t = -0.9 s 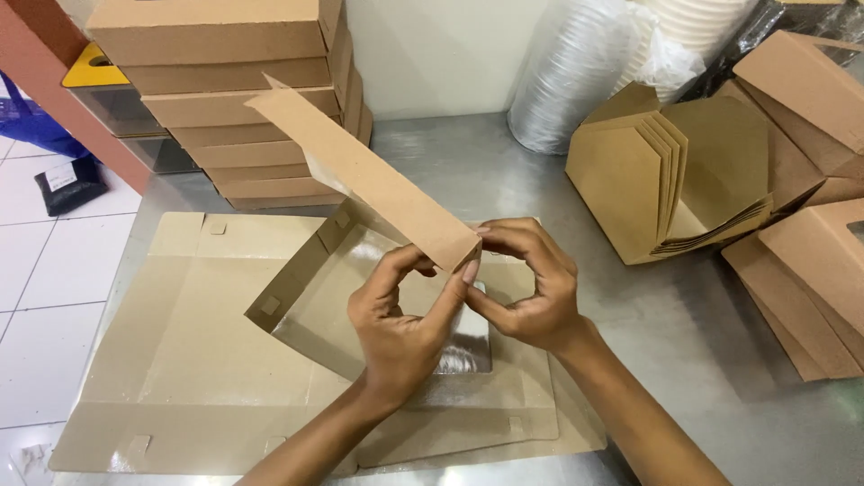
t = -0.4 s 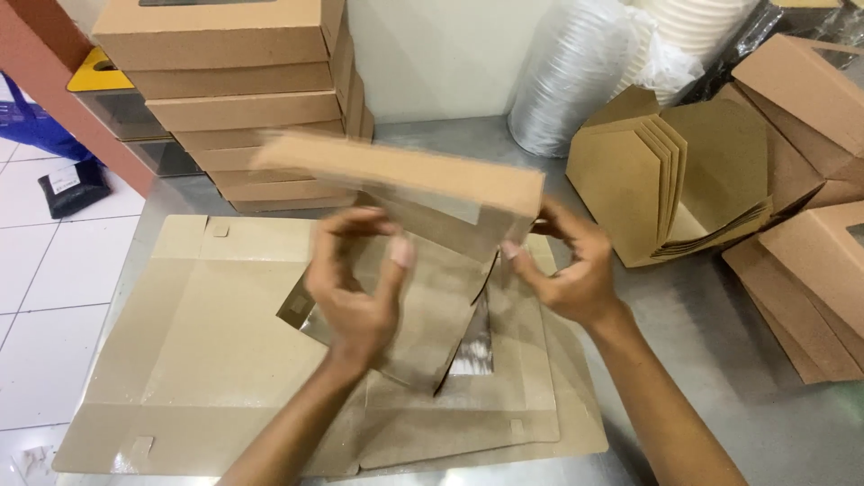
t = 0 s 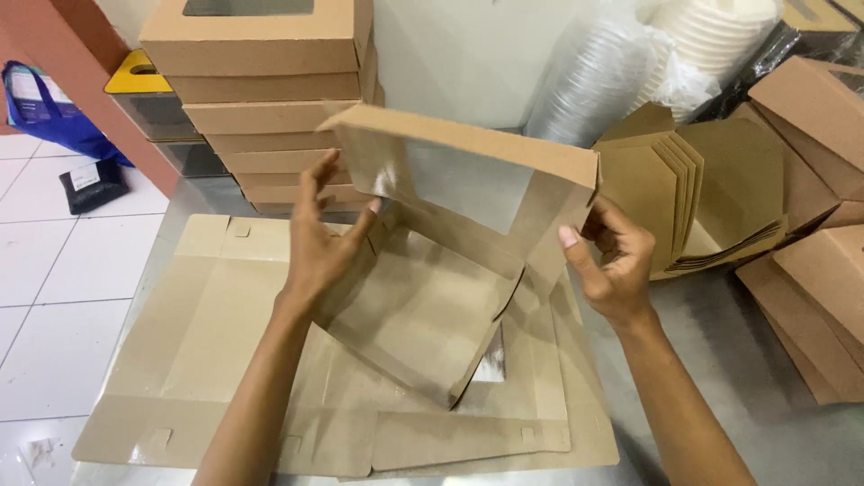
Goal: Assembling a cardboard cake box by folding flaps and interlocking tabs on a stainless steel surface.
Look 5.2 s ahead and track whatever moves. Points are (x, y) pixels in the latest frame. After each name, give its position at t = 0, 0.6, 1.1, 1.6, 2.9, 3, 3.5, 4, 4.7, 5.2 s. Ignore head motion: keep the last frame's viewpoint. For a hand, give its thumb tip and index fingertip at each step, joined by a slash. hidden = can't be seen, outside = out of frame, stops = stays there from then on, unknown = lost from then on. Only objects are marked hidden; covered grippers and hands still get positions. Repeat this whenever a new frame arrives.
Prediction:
brown cardboard cake box with window lid: (445, 250) (488, 260) (501, 258) (531, 266) (521, 264) (522, 263) (529, 267) (532, 269) stops
left hand: (380, 204)/(336, 152) (392, 223)/(381, 182) (397, 224)/(390, 195) (477, 273)/(483, 267) (479, 274)/(480, 264) (482, 276)/(481, 266) (484, 280)/(482, 264) (482, 276)/(480, 262) (483, 275)/(482, 264) (488, 278)/(486, 269)
right hand: (566, 230)/(568, 199) (600, 186)/(616, 165) (567, 213)/(614, 141) (496, 297)/(509, 275) (538, 256)/(548, 253) (530, 261)/(539, 258) (510, 273)/(514, 268) (512, 275)/(516, 264) (506, 280)/(512, 271) (510, 268)/(517, 260)

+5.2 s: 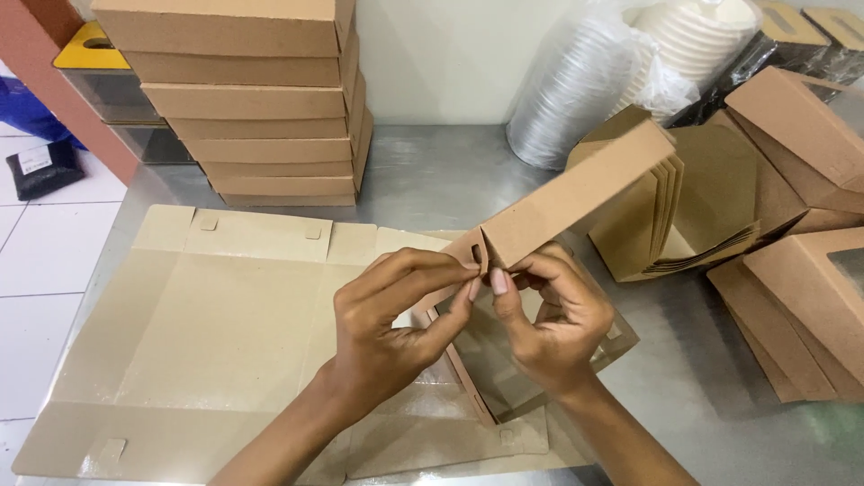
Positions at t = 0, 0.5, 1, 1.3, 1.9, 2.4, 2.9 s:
brown cardboard cake box with window lid: (524, 273) (537, 276) (550, 293) (550, 279) (542, 292) (506, 281) (431, 282)
left hand: (474, 283)/(471, 274) (473, 285)/(477, 277) (464, 273)/(466, 263) (456, 263)/(450, 244) (440, 268)/(435, 258) (378, 223)/(378, 187) (322, 194)/(318, 158)
right hand: (496, 272)/(502, 264) (489, 281)/(494, 268) (484, 288)/(480, 263) (481, 287)/(464, 253) (451, 309)/(438, 265) (439, 324)/(433, 239) (551, 276)/(578, 222)

